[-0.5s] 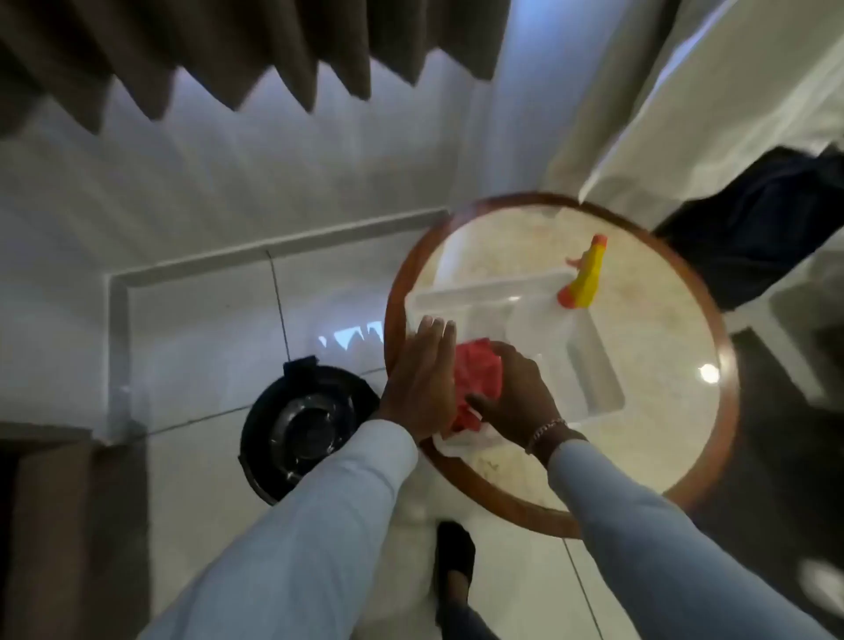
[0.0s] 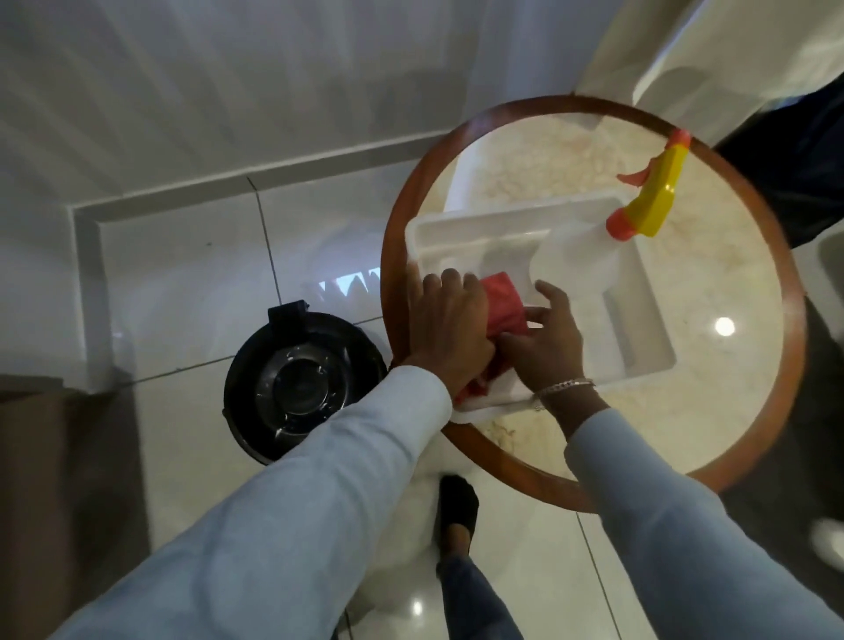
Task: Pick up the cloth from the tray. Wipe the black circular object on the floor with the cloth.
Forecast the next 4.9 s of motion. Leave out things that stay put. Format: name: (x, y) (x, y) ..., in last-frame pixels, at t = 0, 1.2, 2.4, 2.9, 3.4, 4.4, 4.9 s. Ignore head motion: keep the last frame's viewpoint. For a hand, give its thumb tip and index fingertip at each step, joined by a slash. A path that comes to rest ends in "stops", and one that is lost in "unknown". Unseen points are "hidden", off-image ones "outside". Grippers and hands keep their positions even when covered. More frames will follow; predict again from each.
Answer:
red cloth: (491, 330) (312, 377) (320, 352) (309, 368) (305, 391) (303, 398) (282, 399)
left hand: (497, 326)/(473, 287) (276, 436)/(238, 349) (278, 439)/(261, 354) (277, 437)/(259, 352) (279, 438)/(259, 353) (333, 422)/(311, 370) (295, 408)/(289, 387)
right hand: (493, 333)/(533, 281) (311, 349)/(315, 333) (298, 360)/(308, 331) (271, 368)/(282, 335) (278, 404)/(283, 367) (323, 348)/(311, 330) (309, 352)/(305, 328)

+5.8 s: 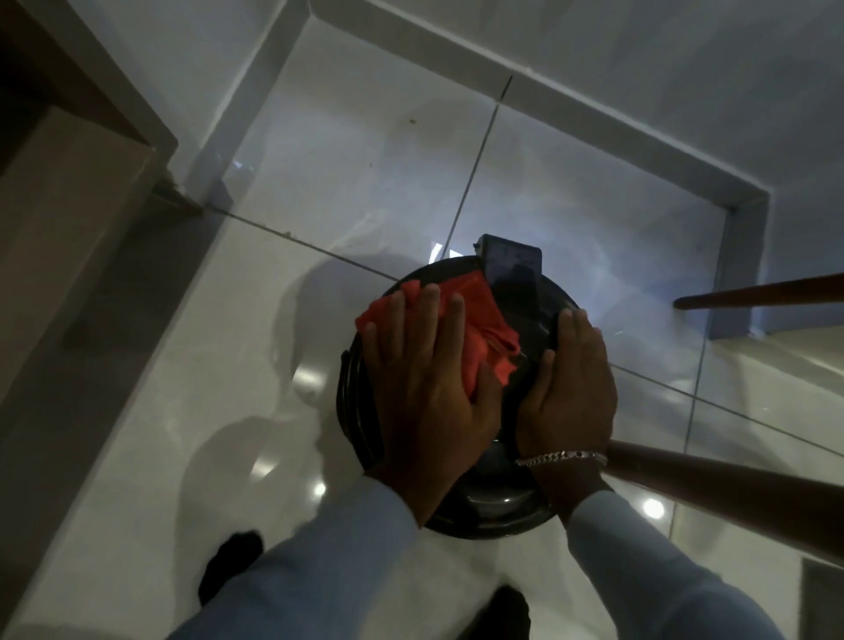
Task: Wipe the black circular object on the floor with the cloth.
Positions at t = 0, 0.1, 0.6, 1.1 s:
red cloth: (439, 340) (457, 358) (431, 363) (457, 472)
left hand: (486, 358)/(456, 300) (490, 398)/(488, 337) (476, 396)/(438, 330) (444, 493)/(393, 401)
right hand: (544, 351)/(565, 317) (547, 348)/(568, 317) (548, 350)/(571, 315) (567, 353)/(570, 327)

